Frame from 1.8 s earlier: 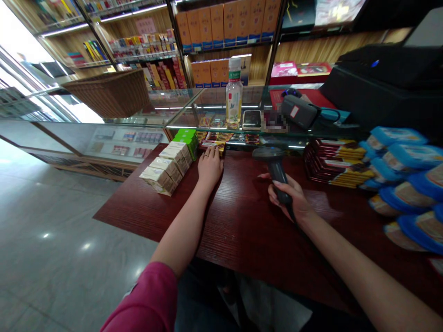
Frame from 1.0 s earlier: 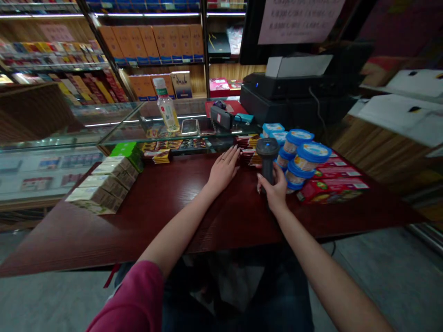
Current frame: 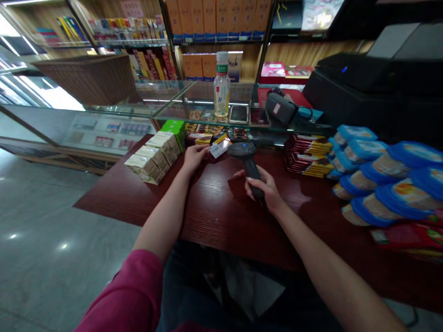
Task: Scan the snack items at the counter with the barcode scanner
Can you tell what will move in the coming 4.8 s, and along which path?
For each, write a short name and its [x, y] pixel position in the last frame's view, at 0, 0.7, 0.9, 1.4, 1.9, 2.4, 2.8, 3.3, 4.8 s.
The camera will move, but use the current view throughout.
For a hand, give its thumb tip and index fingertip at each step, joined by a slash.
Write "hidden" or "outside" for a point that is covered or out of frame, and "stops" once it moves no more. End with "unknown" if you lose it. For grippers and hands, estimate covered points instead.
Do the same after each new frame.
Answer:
black handheld barcode scanner: [248, 162] [246, 166] [252, 166] [272, 162] [265, 161] [309, 165] [332, 181] [264, 172] [254, 165]
maroon and yellow snack packet: [219, 147] [221, 147] [207, 131] [199, 135] [199, 134] [200, 135] [200, 135] [200, 135] hidden
maroon and yellow snack packet: [310, 158] [310, 158] [310, 158] [310, 158] [310, 158] [306, 160] [303, 162] [231, 146] [203, 137]
left hand: [212, 147]/[211, 146] [211, 148]/[213, 145] [195, 140]/[199, 135] [190, 146]/[197, 137] [198, 151]/[199, 137] [259, 164]/[270, 148] [288, 168]/[300, 162] [221, 149]/[220, 146] [190, 144]/[199, 136]
right hand: [245, 178]/[243, 173] [245, 183]/[243, 176] [250, 180]/[246, 177] [268, 170]/[265, 170] [260, 172]/[258, 172] [293, 177]/[309, 168] [319, 191]/[329, 179] [263, 187]/[261, 177] [252, 177]/[247, 174]

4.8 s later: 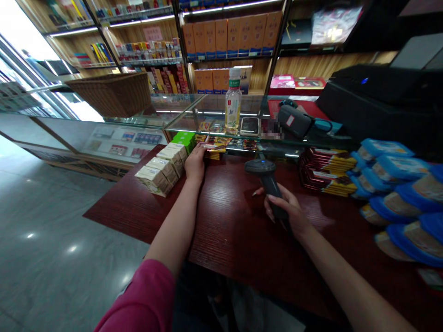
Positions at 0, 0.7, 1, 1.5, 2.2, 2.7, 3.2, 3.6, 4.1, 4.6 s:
black handheld barcode scanner: [268, 181] [267, 181] [271, 179] [355, 194] [289, 187] [268, 182] [275, 180] stops
maroon and yellow snack packet: [330, 176] [330, 176] [330, 176] [330, 176] [250, 167] [245, 164] [232, 150] [211, 146] [210, 145] [209, 142]
left hand: [200, 155]/[210, 147] [210, 159]/[216, 146] [210, 159]/[215, 144] [298, 187]/[311, 173] [241, 164]/[242, 163] [237, 162]/[239, 162] [218, 155]/[222, 152] [200, 153]/[205, 148] [215, 159]/[214, 147] [214, 161]/[211, 144]
right hand: [266, 194]/[261, 190] [264, 194]/[261, 190] [269, 192]/[263, 189] [339, 207]/[344, 195] [286, 202]/[282, 191] [263, 197]/[262, 185] [269, 193]/[269, 190] stops

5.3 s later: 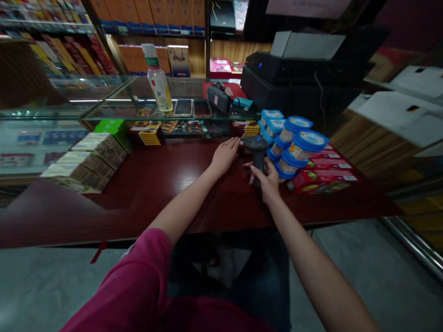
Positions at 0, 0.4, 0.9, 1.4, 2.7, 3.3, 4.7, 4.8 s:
black handheld barcode scanner: [258, 156] [248, 158] [196, 155] [197, 154] [201, 151] [231, 151] [198, 159] [201, 156]
maroon and yellow snack packet: [246, 145] [210, 143] [178, 149] [177, 153] [139, 127] stops
maroon and yellow snack packet: hidden hidden [246, 147] [246, 147] [246, 147] [246, 147] [183, 144] [184, 144]
left hand: [235, 153]/[241, 140] [199, 147]/[201, 143] [170, 148]/[175, 147] [172, 154]/[175, 152] [148, 143]/[146, 129] [150, 146]/[142, 127] [176, 147]/[178, 146] [177, 146]/[179, 145]
right hand: [250, 165]/[255, 160] [245, 166]/[245, 163] [193, 164]/[196, 162] [195, 163]/[198, 163] [200, 159]/[201, 162] [226, 160]/[229, 158] [194, 171]/[199, 162] [196, 169]/[202, 162]

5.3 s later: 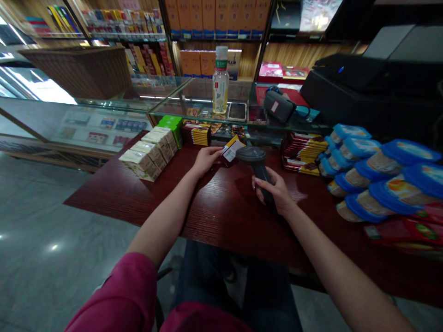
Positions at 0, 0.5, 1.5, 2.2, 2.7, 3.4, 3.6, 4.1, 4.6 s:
black handheld barcode scanner: [258, 167] [265, 164] [262, 163] [334, 171] [329, 171] [249, 158] stops
maroon and yellow snack packet: [233, 149] [203, 130] [197, 124] [197, 124] [197, 124] [197, 124] [197, 124] hidden hidden
maroon and yellow snack packet: [301, 165] [301, 165] [301, 165] [305, 163] [278, 154] [227, 140] [226, 142] [209, 123] [198, 124]
left hand: [226, 151]/[227, 148] [193, 138]/[200, 131] [196, 141]/[198, 127] [284, 171]/[295, 156] [261, 156]/[266, 153] [219, 144]/[222, 142] [219, 146]/[221, 142] [195, 133]/[202, 125] [196, 138]/[199, 122]
right hand: [254, 178]/[256, 173] [259, 174]/[261, 175] [259, 173]/[258, 176] [317, 180]/[324, 174] [320, 184]/[318, 179] [247, 168]/[247, 169] [246, 169]/[243, 164] [250, 167]/[251, 168] [248, 166]/[248, 171]

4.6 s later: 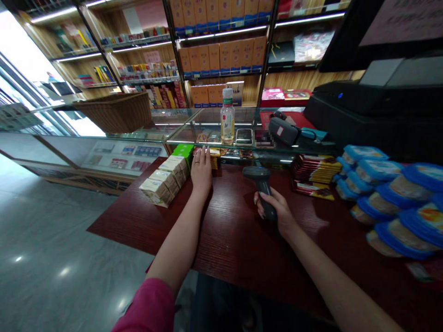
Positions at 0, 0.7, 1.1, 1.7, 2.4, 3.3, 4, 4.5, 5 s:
black handheld barcode scanner: [262, 185] [293, 185] [345, 205] [329, 210] [274, 199] [277, 201] [278, 201] [302, 198] [345, 195]
maroon and yellow snack packet: [314, 191] [314, 191] [314, 191] [276, 180] [252, 170] [205, 180] [204, 175] stops
left hand: [207, 163]/[209, 148] [216, 168]/[213, 149] [291, 198]/[298, 181] [263, 184]/[268, 179] [244, 178]/[247, 174] [196, 188]/[204, 182] [213, 187]/[211, 175] [217, 188]/[217, 172] [302, 175]/[316, 155]
right hand: [259, 192]/[259, 196] [281, 196]/[290, 189] [331, 215]/[340, 207] [322, 224]/[319, 215] [268, 213]/[269, 205] [271, 213]/[271, 209] [271, 211]/[272, 208] [294, 206]/[294, 203] [330, 206]/[340, 196]

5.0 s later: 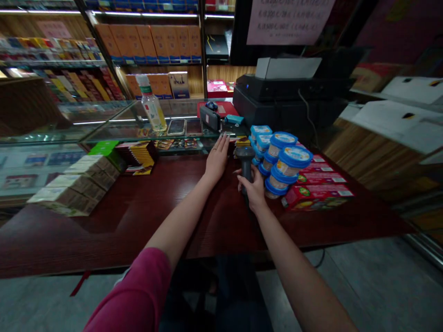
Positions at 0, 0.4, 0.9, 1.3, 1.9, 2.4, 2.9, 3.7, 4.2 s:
black handheld barcode scanner: [246, 164] [252, 162] [205, 177] [204, 176] [208, 177] [178, 178] [180, 176] [241, 156] [250, 155]
maroon and yellow snack packet: [237, 138] [235, 142] [186, 157] [186, 159] [166, 159] [139, 170] stops
left hand: [224, 155]/[231, 136] [221, 153]/[228, 144] [179, 164]/[182, 163] [180, 166]/[183, 163] [153, 171]/[160, 162] [128, 182]/[135, 171] [138, 184]/[141, 171] [209, 172]/[216, 156] [222, 150]/[225, 146]
right hand: [236, 174]/[245, 166] [241, 171]/[248, 164] [203, 192]/[205, 183] [201, 190]/[203, 184] [204, 188]/[207, 183] [173, 188]/[178, 187] [176, 184]/[180, 184] [229, 172]/[235, 157] [238, 166]/[246, 154]

